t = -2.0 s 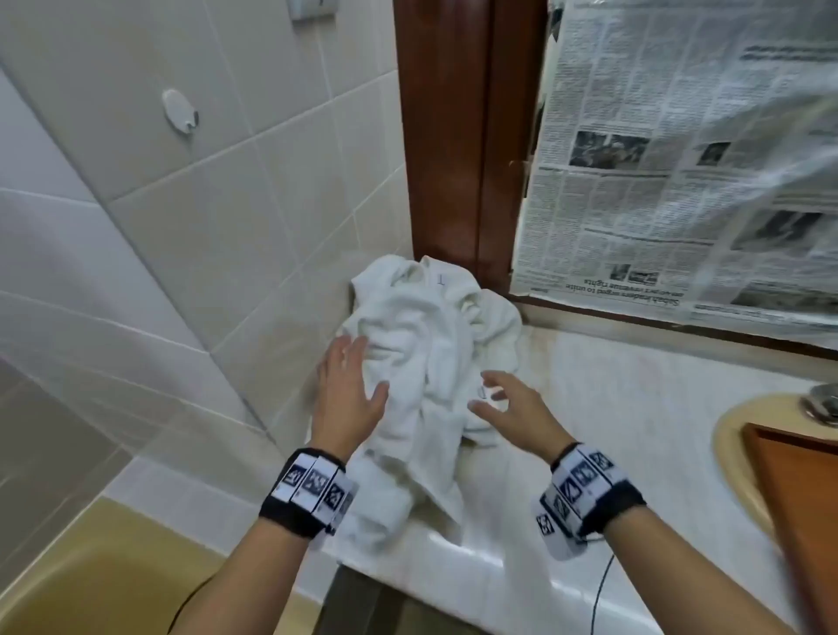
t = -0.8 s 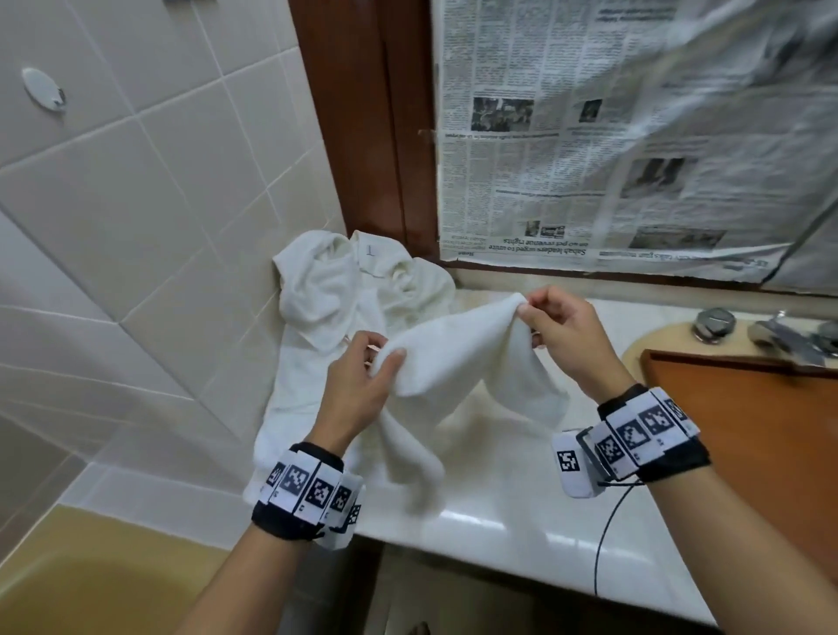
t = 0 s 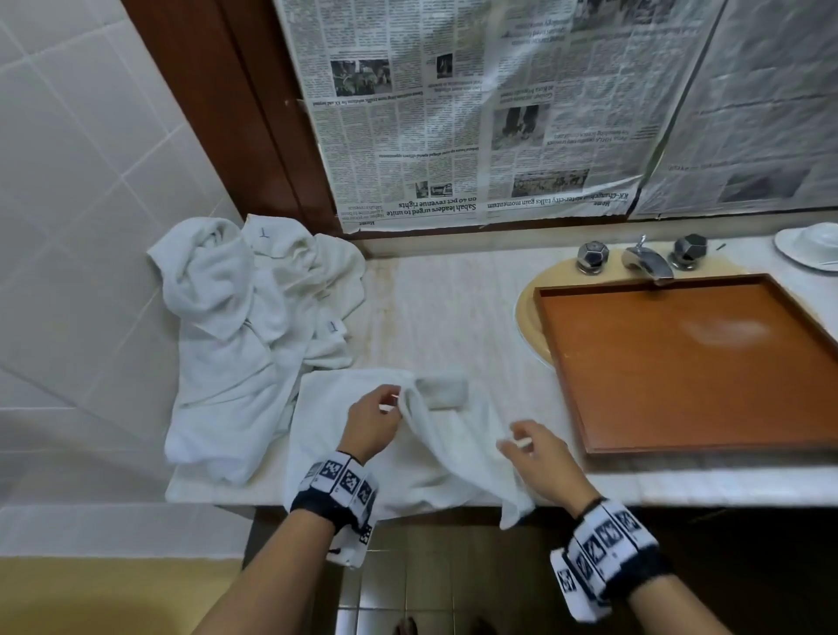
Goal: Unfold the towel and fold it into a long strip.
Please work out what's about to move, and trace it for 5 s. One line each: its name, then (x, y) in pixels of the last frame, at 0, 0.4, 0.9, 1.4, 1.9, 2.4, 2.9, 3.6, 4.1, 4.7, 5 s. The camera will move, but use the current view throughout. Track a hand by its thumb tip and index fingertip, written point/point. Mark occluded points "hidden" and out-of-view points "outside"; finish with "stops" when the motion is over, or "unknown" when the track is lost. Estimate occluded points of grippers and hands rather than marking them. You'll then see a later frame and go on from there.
white hand towel: (412, 445) (394, 443) (392, 454) (394, 485) (428, 494) (436, 495) (435, 472) (435, 414) (442, 381) (448, 376) (445, 374)
left hand: (398, 408)/(408, 396) (437, 430)/(447, 408) (409, 417)/(398, 385) (402, 451)/(396, 415) (342, 421)/(339, 425) (305, 373)/(301, 370) (286, 310)/(288, 309) (324, 280)/(323, 282) (357, 269)/(357, 268) (376, 282)/(372, 281) (418, 292)/(410, 285)
right hand: (500, 442)/(509, 427) (492, 451)/(493, 447) (480, 482)/(489, 457) (484, 466)/(490, 467) (520, 447)/(528, 458) (551, 385)/(567, 392) (569, 302)/(577, 311) (537, 266)/(541, 265) (516, 255)/(516, 258) (506, 270)/(500, 269) (453, 295)/(462, 282)

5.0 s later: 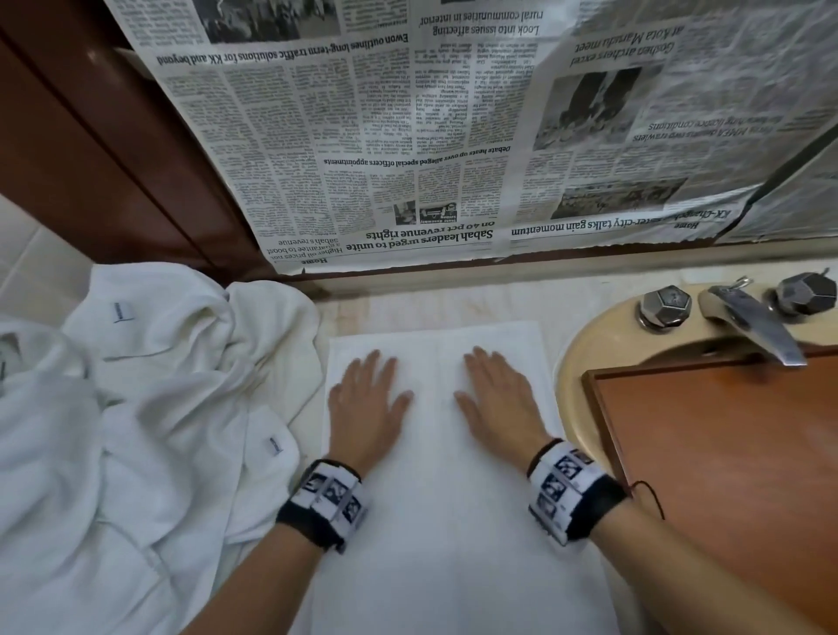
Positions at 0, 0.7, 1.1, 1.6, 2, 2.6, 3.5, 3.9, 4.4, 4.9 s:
white hand towel: (452, 498) (452, 498) (452, 498) (453, 497) (470, 504) (399, 524) (403, 520) (405, 515) (421, 527) (446, 475)
left hand: (406, 389)/(390, 358) (443, 378)/(436, 352) (543, 374)/(557, 366) (530, 377)/(535, 377) (558, 374)/(563, 375) (355, 404)/(362, 403) (378, 412)/(374, 376) (353, 410)/(341, 373) (377, 459)/(365, 413) (399, 374)/(379, 344)
right hand: (463, 388)/(472, 354) (542, 451)/(554, 423) (556, 509)/(567, 485) (551, 455)/(561, 461) (594, 452)/(597, 458) (388, 482)/(383, 477) (393, 425)/(402, 387) (440, 404)/(448, 368) (467, 478)/(472, 451) (481, 383)/(478, 350)

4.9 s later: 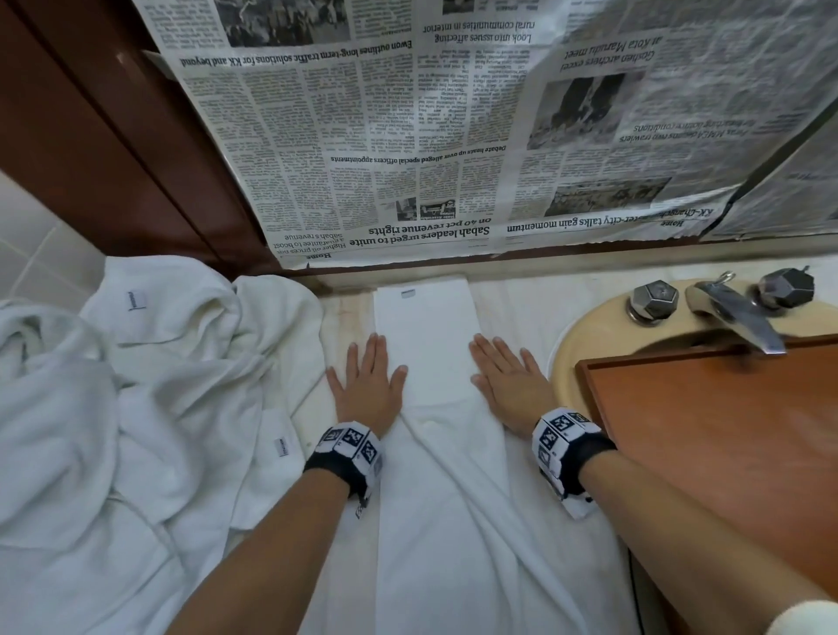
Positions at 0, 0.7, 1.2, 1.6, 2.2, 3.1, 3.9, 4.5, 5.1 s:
white hand towel: (445, 465) (441, 506) (431, 526) (424, 526) (424, 514) (432, 524) (449, 500) (450, 549) (429, 561)
left hand: (399, 366)/(380, 338) (392, 426)/(399, 422) (378, 430)/(387, 427) (363, 438)/(370, 437) (408, 438)/(408, 401) (395, 474)/(387, 429) (418, 416)/(399, 382) (396, 500)/(410, 471) (377, 534)/(391, 529)
right hand: (479, 375)/(476, 343) (446, 488)/(458, 470) (398, 504)/(408, 511) (373, 556)/(379, 531) (416, 447)/(422, 409) (479, 447)/(487, 407) (466, 395)/(468, 362) (488, 503)/(497, 466) outside/(415, 627)

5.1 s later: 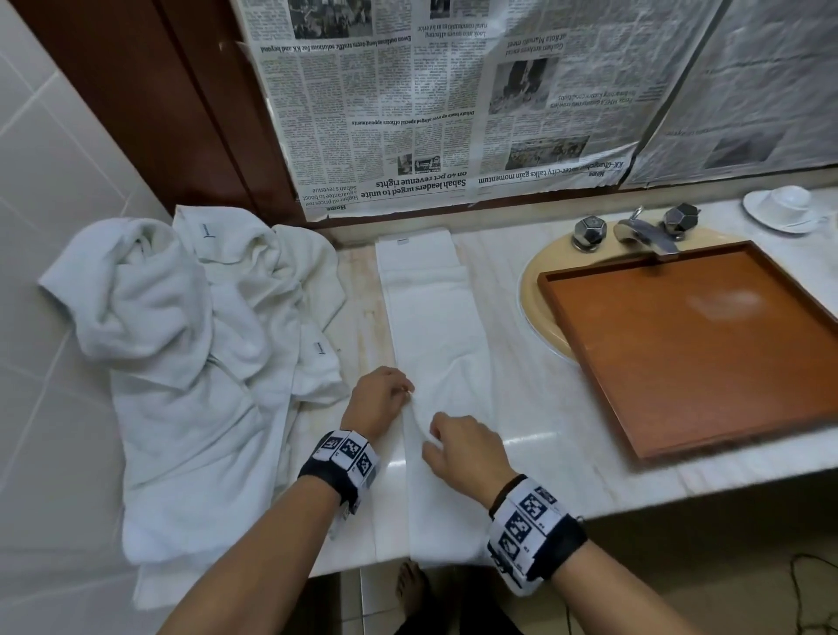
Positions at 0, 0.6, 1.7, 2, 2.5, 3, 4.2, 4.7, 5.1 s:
white hand towel: (443, 399) (443, 396) (448, 392) (452, 383) (458, 380) (459, 377) (452, 391) (455, 394) (458, 396)
left hand: (401, 395)/(411, 392) (399, 398)/(399, 391) (432, 382)/(416, 353) (433, 342)/(416, 317) (445, 370)/(432, 344) (461, 409)/(459, 399) (417, 470)/(424, 460) (424, 476)/(427, 497) (423, 508)/(419, 512)
right hand: (428, 438)/(438, 436) (445, 434)/(445, 441) (464, 371)/(463, 344) (464, 325)/(460, 303) (475, 347)/(463, 330) (514, 411)/(513, 402) (517, 509)/(510, 483) (509, 513)/(512, 496) (524, 549)/(517, 532)

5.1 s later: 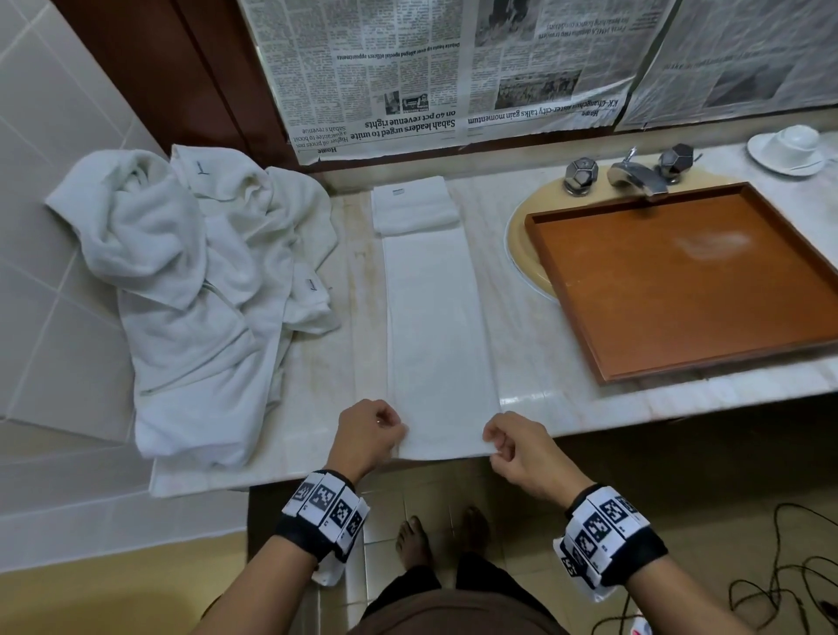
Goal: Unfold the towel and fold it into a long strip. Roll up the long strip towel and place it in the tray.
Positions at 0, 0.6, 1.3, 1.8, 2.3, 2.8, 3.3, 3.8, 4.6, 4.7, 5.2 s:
white hand towel: (436, 323) (435, 323) (436, 322) (439, 307) (444, 314) (441, 307) stops
left hand: (402, 423)/(398, 426) (399, 427)/(396, 413) (418, 389)/(405, 357) (438, 411)/(432, 384) (436, 443)/(434, 437) (425, 407)/(428, 388) (434, 410)/(437, 404) (427, 391)/(425, 383) (420, 381)/(418, 375) (420, 379)/(412, 374) (439, 399)/(425, 373)
right hand: (490, 457)/(485, 441) (481, 436)/(475, 428) (469, 368)/(481, 332) (475, 397)/(473, 375) (496, 448)/(490, 439) (499, 425)/(494, 408) (491, 393)/(489, 390) (505, 391)/(493, 382) (489, 369)/(486, 369) (492, 374)/(488, 370) (493, 390)/(486, 377)

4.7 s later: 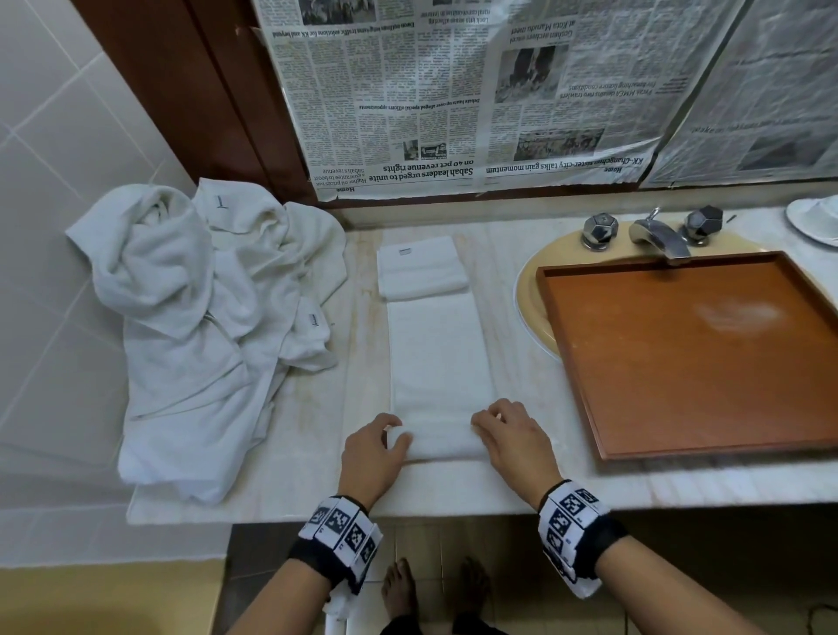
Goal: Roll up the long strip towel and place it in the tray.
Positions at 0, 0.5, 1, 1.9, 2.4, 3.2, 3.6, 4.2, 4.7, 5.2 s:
white hand towel: (437, 356) (437, 354) (440, 361) (443, 359) (448, 378) (450, 381) (445, 379) (446, 391) (451, 390) (454, 401)
left hand: (407, 432)/(400, 425) (424, 455)/(414, 425) (407, 421)/(402, 422) (423, 417)/(421, 407) (441, 457)/(429, 424) (443, 429)/(436, 410) (446, 423)/(432, 395) (448, 434)/(437, 408) (459, 450)/(436, 405) (456, 441)/(433, 417)
right hand: (483, 435)/(479, 431) (482, 452)/(476, 437) (486, 423)/(487, 420) (467, 433)/(467, 410) (471, 413)/(479, 421) (469, 417)/(478, 419) (464, 424)/(467, 399) (467, 447)/(465, 405) (464, 446)/(468, 413) (468, 450)/(478, 427)

